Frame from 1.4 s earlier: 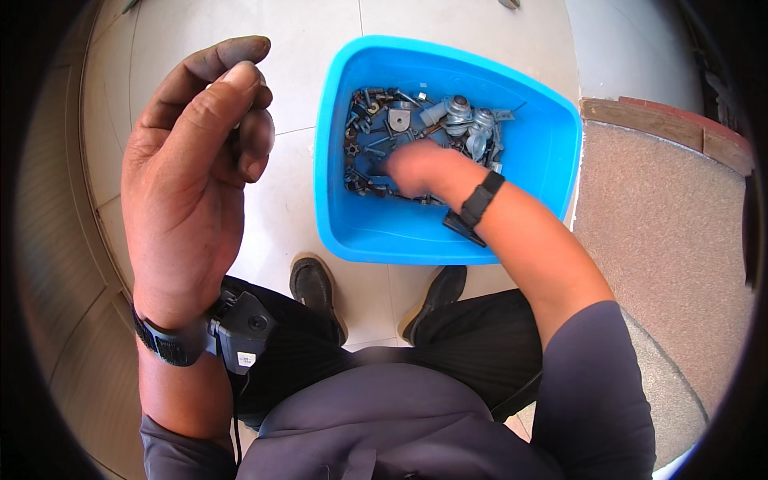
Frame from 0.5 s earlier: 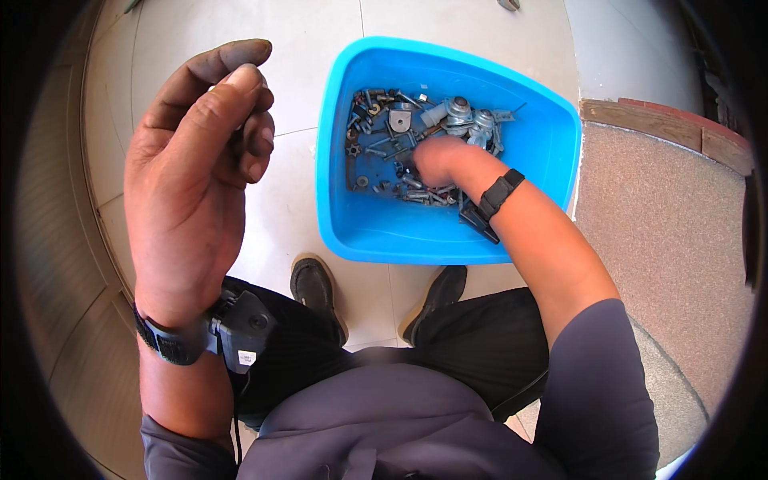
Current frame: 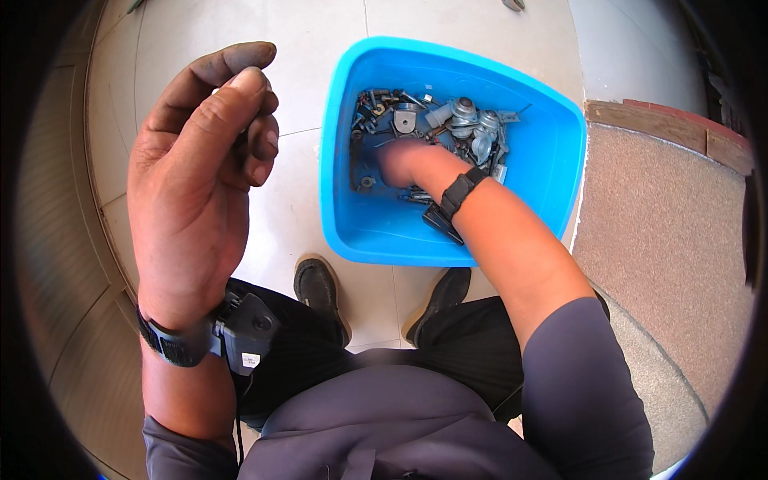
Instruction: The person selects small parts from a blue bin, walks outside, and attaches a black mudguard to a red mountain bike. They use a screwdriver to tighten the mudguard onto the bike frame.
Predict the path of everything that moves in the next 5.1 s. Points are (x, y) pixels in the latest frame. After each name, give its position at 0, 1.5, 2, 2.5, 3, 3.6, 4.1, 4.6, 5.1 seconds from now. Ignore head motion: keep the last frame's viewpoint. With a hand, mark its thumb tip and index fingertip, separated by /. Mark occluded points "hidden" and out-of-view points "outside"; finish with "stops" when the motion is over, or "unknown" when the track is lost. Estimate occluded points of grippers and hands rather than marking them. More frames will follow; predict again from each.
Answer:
small metal nuts and washers: (244, 86) (247, 84) (245, 86) (257, 83) (255, 89) (238, 80) (290, 53) (305, 32) (375, 58)
left hand: (231, 83)/(267, 55) (233, 81)/(268, 55) (237, 85)/(268, 58) (251, 78)/(280, 56) (255, 84)/(282, 59) (276, 72)/(289, 42) (305, 58)/(309, 29) (311, 28)/(335, 35) (376, 57)/(390, 57)
right hand: (393, 172)/(375, 159) (391, 155)/(384, 152) (387, 143)/(380, 112) (384, 135)/(388, 100) (388, 131)/(384, 102) (484, 137)/(477, 122) (571, 241)/(562, 217) (553, 207)/(547, 175) (558, 282)/(554, 260)

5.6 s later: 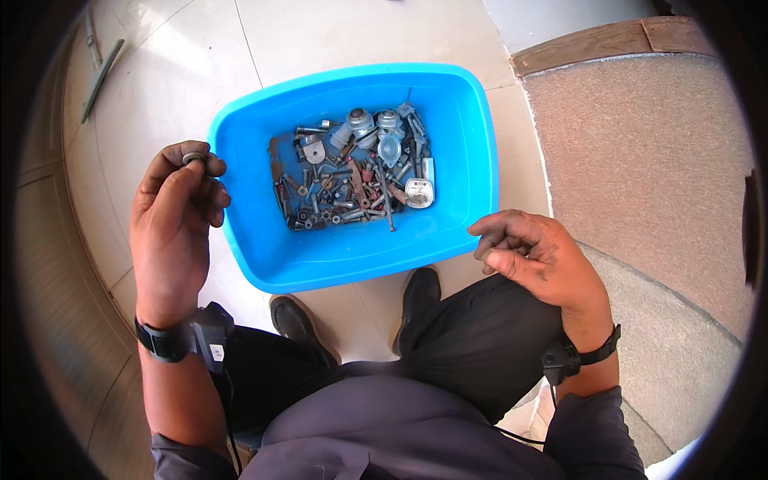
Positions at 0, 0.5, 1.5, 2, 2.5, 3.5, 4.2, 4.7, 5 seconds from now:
small metal nuts and washers: (194, 158) (201, 166) (343, 434) hidden hidden hidden hidden hidden hidden
left hand: (188, 163)/(203, 151) (193, 168)/(210, 164) (331, 427)/(343, 427) unknown
right hand: (488, 259)/(477, 237) (497, 234)/(484, 216) (406, 381)/(401, 372) (571, 472)/(560, 459) outside (617, 466)/(607, 454) (613, 471)/(603, 462) stops

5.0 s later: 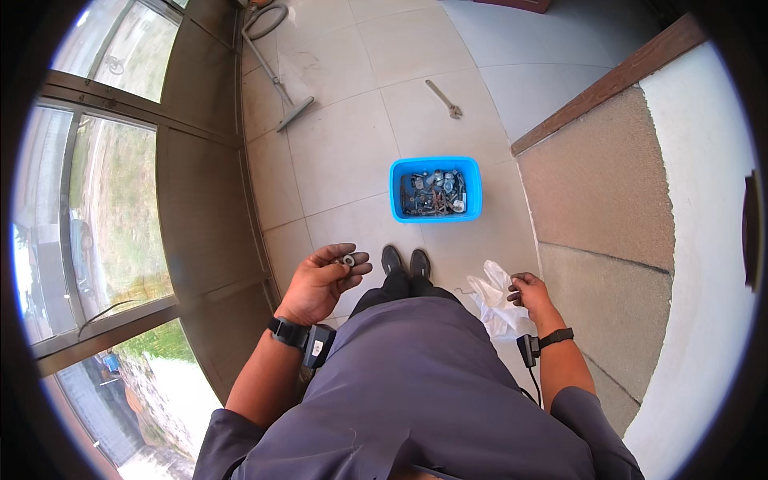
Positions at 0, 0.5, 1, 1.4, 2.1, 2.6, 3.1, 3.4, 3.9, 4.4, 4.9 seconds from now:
small metal nuts and washers: (347, 260) (346, 257) (322, 217) (261, 258) (226, 118) (231, 54) outside outside outside outside outside
left hand: (345, 264)/(352, 247) (347, 257)/(353, 254) (322, 221)/(328, 218) (264, 254)/(270, 255) (230, 111)/(233, 117) (238, 46)/(239, 55) outside outside outside outside outside
right hand: (513, 279)/(510, 279) (511, 283)/(508, 284) (508, 275)/(506, 276) (482, 227)/(481, 229) (414, 86)/(417, 91) outside outside outside outside outside outside

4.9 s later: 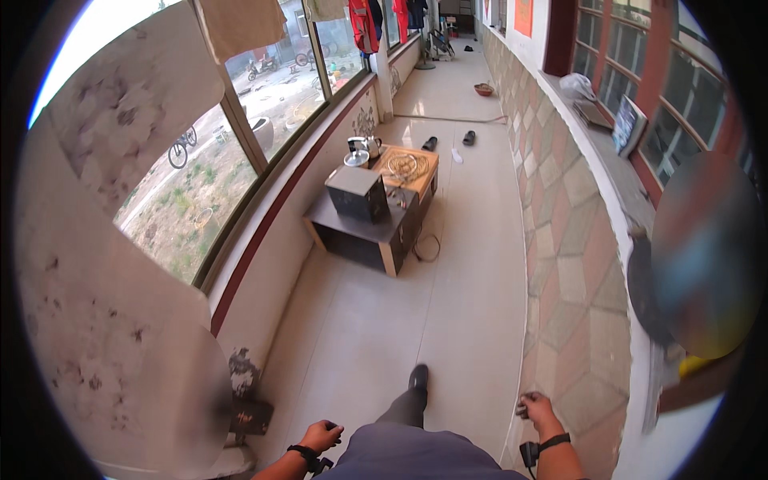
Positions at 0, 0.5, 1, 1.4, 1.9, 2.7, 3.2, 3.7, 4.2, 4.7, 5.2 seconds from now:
small metal nuts and washers: (332, 427) (391, 245) (411, 202) (427, 132) (426, 106) (424, 68) (422, 63) (429, 51) (436, 45) (444, 42) (450, 39)
left hand: (342, 427)/(338, 430) (399, 243)/(395, 253) (418, 202)/(413, 205) (432, 132)/(428, 134) (431, 106)/(428, 109) (427, 68)/(426, 69) (425, 63)/(423, 65) (431, 51)/(430, 52) (438, 45)/(437, 47) (445, 42)/(444, 44) (451, 39)/(450, 40)
right hand: (521, 401)/(520, 400) (531, 310)/(529, 313) (522, 188)/(521, 192) (527, 161)/(527, 166) (506, 115)/(507, 119) (484, 85)/(485, 88) (472, 63)/(473, 66) (475, 61)/(475, 63) (476, 53)/(476, 55) (479, 50)/(479, 51) (482, 44)/(482, 46)

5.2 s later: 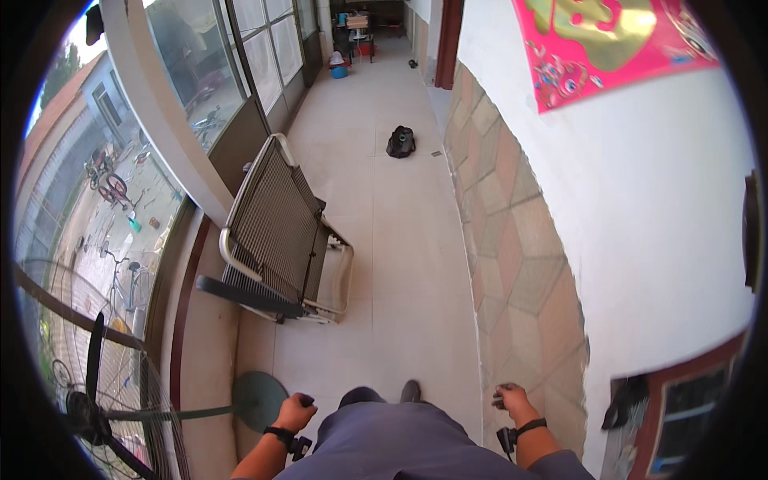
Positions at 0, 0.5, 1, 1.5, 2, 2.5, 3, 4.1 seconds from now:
small metal nuts and washers: (307, 402) (334, 249) (354, 117) (338, 70) (316, 54) (300, 49) (278, 52) (239, 73)
metal-framed glass door: (259, 54) (259, 54) (259, 54) (259, 54) (259, 54) (250, 42) (229, 56) (183, 107)
left hand: (315, 407)/(310, 401) (341, 249)/(338, 253) (357, 115)/(355, 117) (335, 68)/(333, 73) (313, 54)/(311, 59) (267, 32)/(264, 28) (245, 42)/(242, 38) (181, 80)/(176, 76)
right hand: (497, 388)/(495, 389) (480, 254)/(480, 258) (418, 131)/(420, 133) (340, 69)/(336, 68) (318, 52)/(316, 52) (300, 50)/(298, 49) (278, 53)/(276, 54) (239, 72)/(238, 74)

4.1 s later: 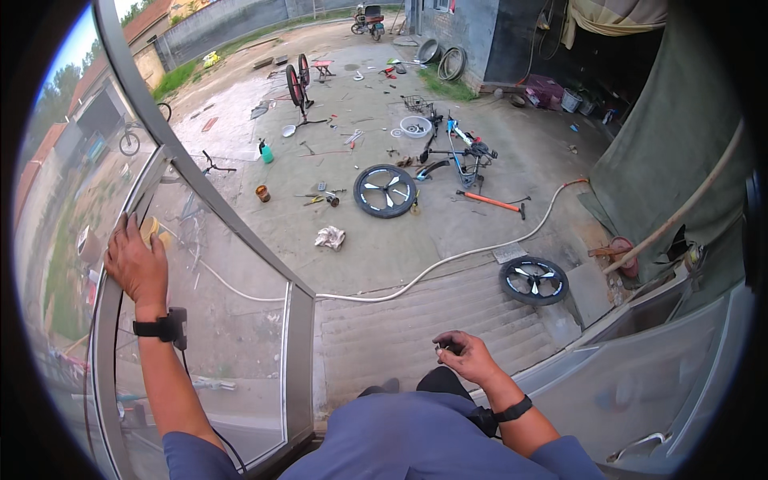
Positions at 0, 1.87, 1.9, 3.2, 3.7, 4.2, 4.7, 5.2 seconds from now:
small metal nuts and washers: (440, 350) (442, 208) (444, 207) (416, 194) (417, 170) (377, 144) (365, 134) (354, 106)
metal-framed glass door: (168, 294) (264, 351) (259, 362) hidden hidden hidden hidden hidden
left hand: (147, 238)/(130, 215) (263, 329)/(243, 340) (263, 329)/(243, 340) (374, 313)/(363, 320) (329, 218)/(320, 226) (291, 184)/(285, 191) (289, 163)/(284, 171) (286, 132)/(281, 137)
right hand: (437, 352)/(435, 343) (440, 209)/(437, 209) (443, 208)/(440, 207) (416, 192)/(413, 195) (417, 170)/(414, 171) (377, 143)/(375, 145) (364, 133)/(363, 136) (353, 105)/(352, 107)

